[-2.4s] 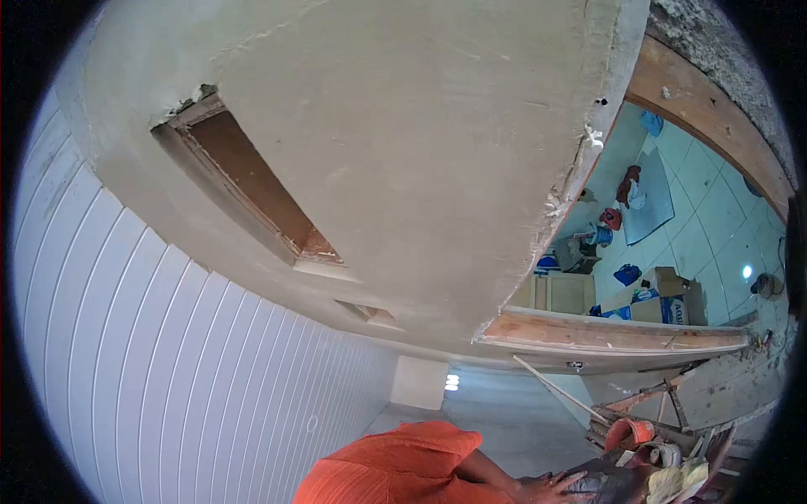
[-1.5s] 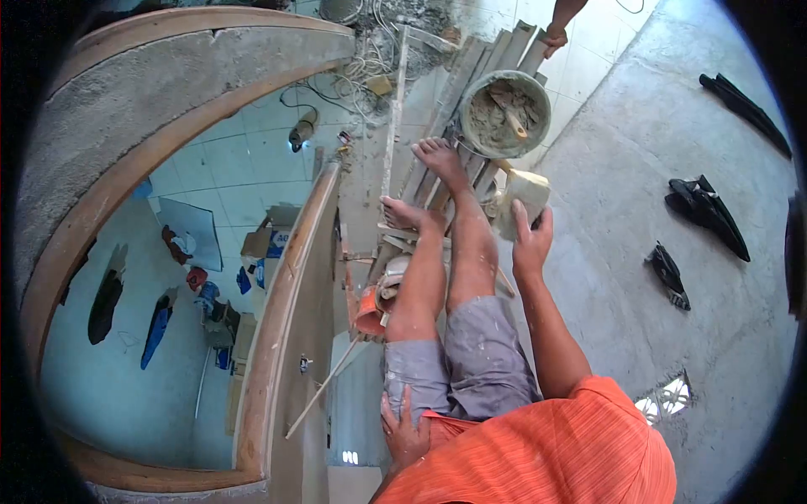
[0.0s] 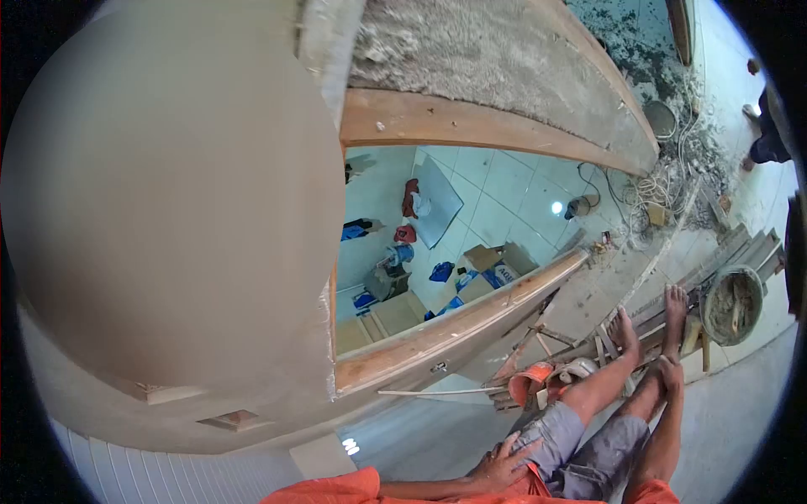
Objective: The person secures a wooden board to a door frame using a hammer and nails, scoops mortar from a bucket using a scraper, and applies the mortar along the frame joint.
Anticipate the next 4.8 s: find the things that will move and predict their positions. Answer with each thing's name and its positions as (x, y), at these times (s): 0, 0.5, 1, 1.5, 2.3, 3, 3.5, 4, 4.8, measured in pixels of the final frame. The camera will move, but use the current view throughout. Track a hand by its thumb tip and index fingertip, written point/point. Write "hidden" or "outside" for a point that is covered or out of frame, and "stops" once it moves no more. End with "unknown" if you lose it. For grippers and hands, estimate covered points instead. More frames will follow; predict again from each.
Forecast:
long plywood board with nails: (444, 392) (444, 392) (444, 392) (444, 392) (438, 390) (420, 444) (338, 461) (280, 375) (531, 334)
left hand: (525, 466)/(538, 441) (527, 467)/(540, 439) (510, 449)/(527, 422) (497, 419)/(507, 416) (389, 385)/(387, 401) (369, 469)/(372, 472) (262, 498)/(265, 494) (145, 488)/(133, 462) (482, 431)/(447, 375)
right hand: (658, 365)/(663, 352) (651, 388)/(663, 377) (700, 344)/(703, 330) (675, 412)/(683, 393) (667, 411)/(680, 386) (623, 419)/(635, 397) (412, 482)/(402, 440) outside (695, 391)/(702, 387)

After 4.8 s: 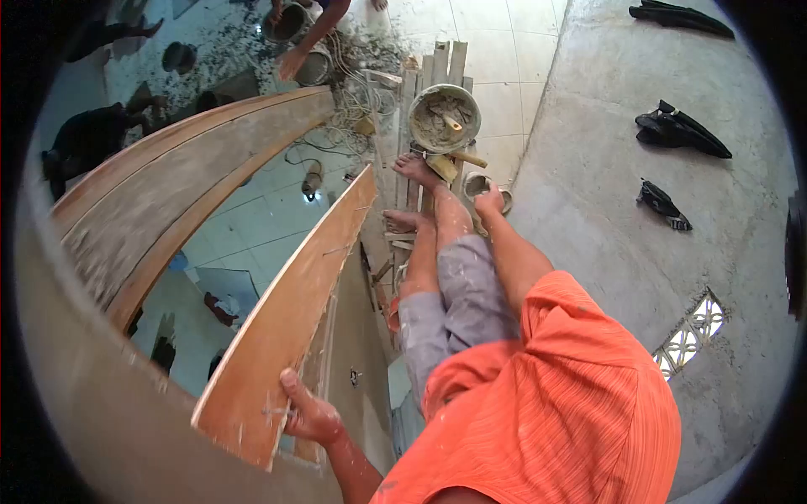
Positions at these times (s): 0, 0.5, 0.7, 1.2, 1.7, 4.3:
long plywood board with nails: (293, 309) (313, 242) (313, 252) (304, 274) (254, 370) hidden
claw hammer with wooden handle: (464, 156) (459, 162) (459, 159) (422, 171) (395, 228) (50, 307)
left hand: (282, 375)/(248, 372) (288, 309)/(264, 311) (298, 317)/(283, 311) (292, 332)/(274, 339) outside unknown
right hand: (474, 190)/(479, 182) (463, 162)/(468, 155) (461, 161)/(467, 153) (442, 185)/(448, 179) (403, 312)/(411, 280) (135, 459)/(71, 381)

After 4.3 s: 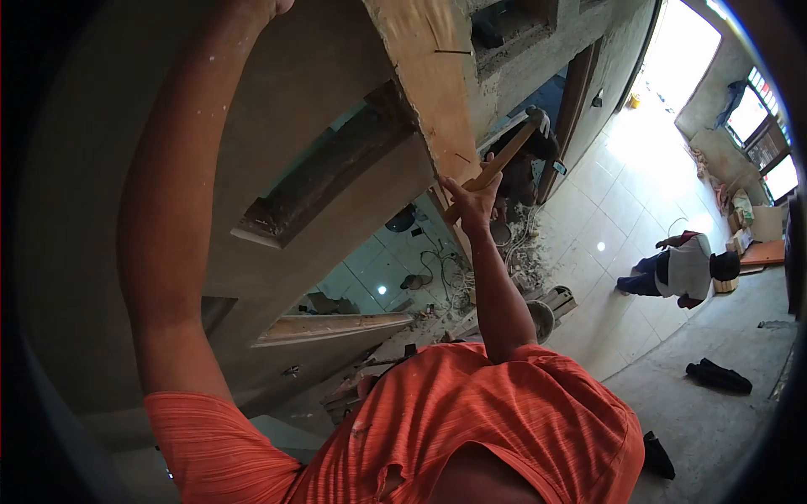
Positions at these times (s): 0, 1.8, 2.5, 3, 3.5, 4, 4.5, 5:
long plywood board with nails: (431, 76) (411, 40) (410, 42) (413, 44) (416, 46) (417, 47) (422, 53) hidden
claw hammer with wooden handle: (504, 156) (477, 33) (493, 19) (489, 28) (485, 37) (500, 45) (484, 123) (544, 153)
left hand: outside outside (355, 14)/outside unknown
right hand: (446, 178)/(486, 159) (441, 47)/(442, 53) (438, 43)/(440, 49) unknown

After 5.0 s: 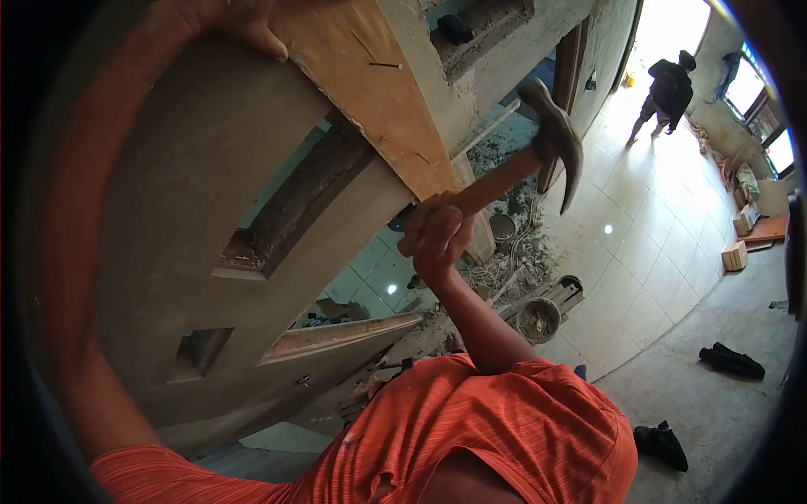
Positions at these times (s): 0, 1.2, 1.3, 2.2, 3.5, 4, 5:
long plywood board with nails: hidden (356, 72) (357, 70) (357, 71) (371, 102) stops
claw hammer with wooden handle: (511, 170) (485, 196) (465, 206) (437, 140) (462, 236) (432, 239) (416, 229)
right hand: (437, 203)/(424, 207) (457, 231)/(444, 241) (449, 243)/(439, 253) (437, 188)/(424, 207) (451, 268)/(441, 277) (430, 271)/(435, 272) (429, 261)/(444, 237)

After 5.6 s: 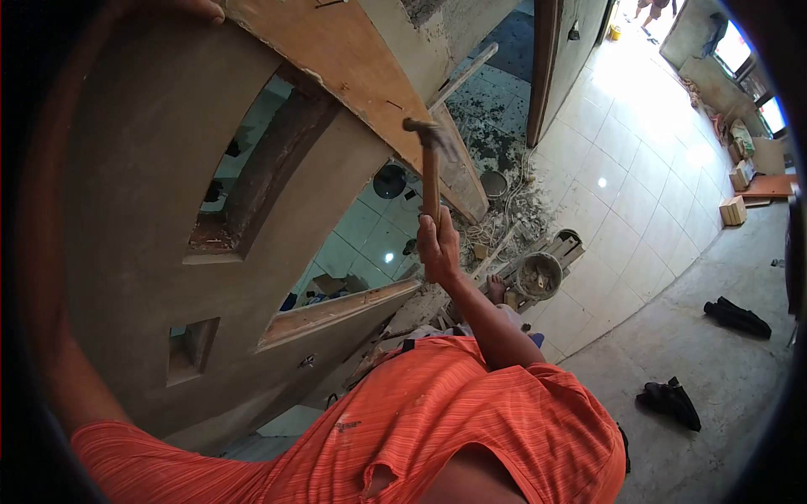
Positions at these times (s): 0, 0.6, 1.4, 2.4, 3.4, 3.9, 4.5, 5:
long plywood board with nails: (318, 42) (324, 30) (314, 25) stops
claw hammer with wooden handle: (430, 183) (401, 185) (388, 181) (388, 178) (414, 188) (436, 179) (380, 181) (384, 179)
left hand: (215, 37)/outside outside (203, 31)/outside (203, 31)/outside (204, 30)/outside stops
right hand: (421, 218)/(424, 209) (395, 216)/(390, 218) (405, 217)/(418, 190) (404, 215)/(418, 188) (404, 225)/(415, 201) (417, 206)/(417, 211) (396, 216)/(405, 185) (397, 213)/(408, 183)

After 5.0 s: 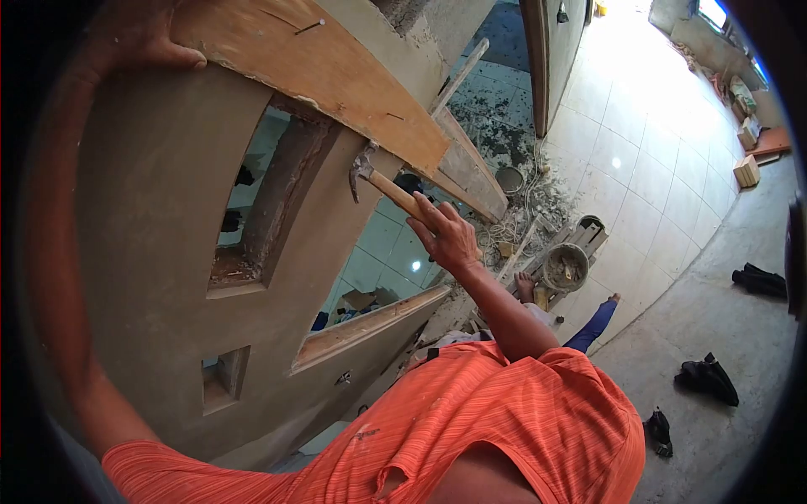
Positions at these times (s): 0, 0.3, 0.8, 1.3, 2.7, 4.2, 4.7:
long plywood board with nails: (294, 53) (310, 77) (284, 43) (304, 48) (309, 43) (330, 73) (330, 73)
claw hammer with wooden handle: (395, 193) (412, 215) (456, 202) (428, 202) (406, 173) (536, 288) (534, 313)
left hand: (189, 70)/outside (189, 69)/outside (182, 52)/outside (181, 36)/outside (357, 122)/(383, 96) (473, 268)/(477, 245) (468, 321)/(469, 323)
right hand: (413, 226)/(419, 194) (420, 242)/(426, 213) (445, 224)/(436, 228) (417, 220)/(408, 228) (391, 195)/(389, 201) (536, 297)/(538, 301) (533, 324)/(537, 329)

